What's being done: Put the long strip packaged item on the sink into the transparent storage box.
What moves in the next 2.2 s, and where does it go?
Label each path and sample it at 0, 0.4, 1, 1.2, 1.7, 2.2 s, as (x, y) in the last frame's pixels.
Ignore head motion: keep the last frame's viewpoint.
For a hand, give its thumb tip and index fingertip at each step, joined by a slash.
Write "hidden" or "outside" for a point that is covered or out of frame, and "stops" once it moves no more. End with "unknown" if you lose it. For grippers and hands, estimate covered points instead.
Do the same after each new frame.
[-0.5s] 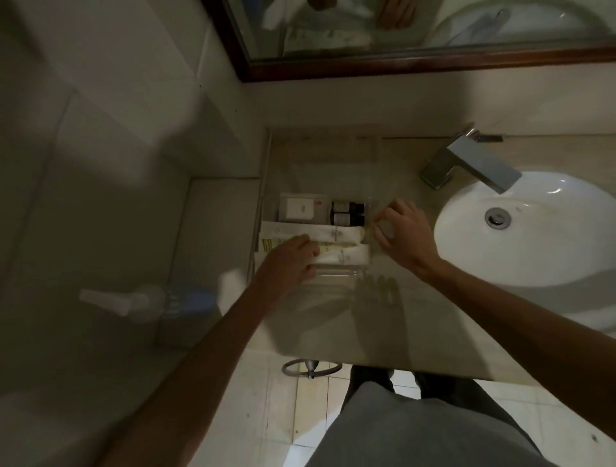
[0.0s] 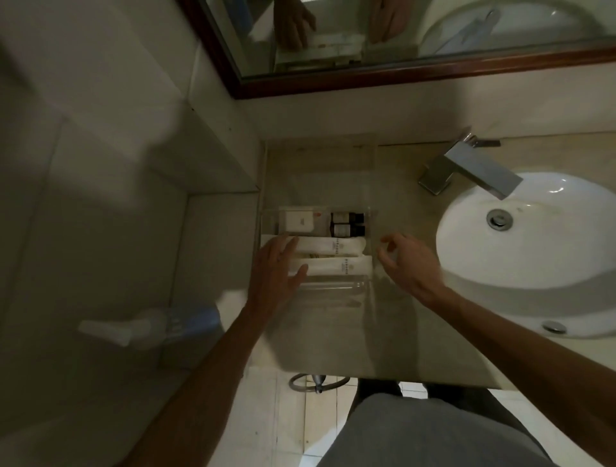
transparent storage box drawer: (317, 248) (316, 248) (316, 247) (317, 248) (318, 220) (319, 213)
left hand: (305, 265)/(296, 240) (271, 259)/(262, 251) (260, 271)/(267, 271) (260, 270)/(266, 272) (261, 240)/(267, 237) (284, 238)/(286, 248)
right hand: (379, 245)/(381, 243) (367, 249)/(376, 270) (370, 254)/(373, 270) (372, 256)/(373, 271) (368, 229)/(368, 241) (357, 250)/(361, 257)

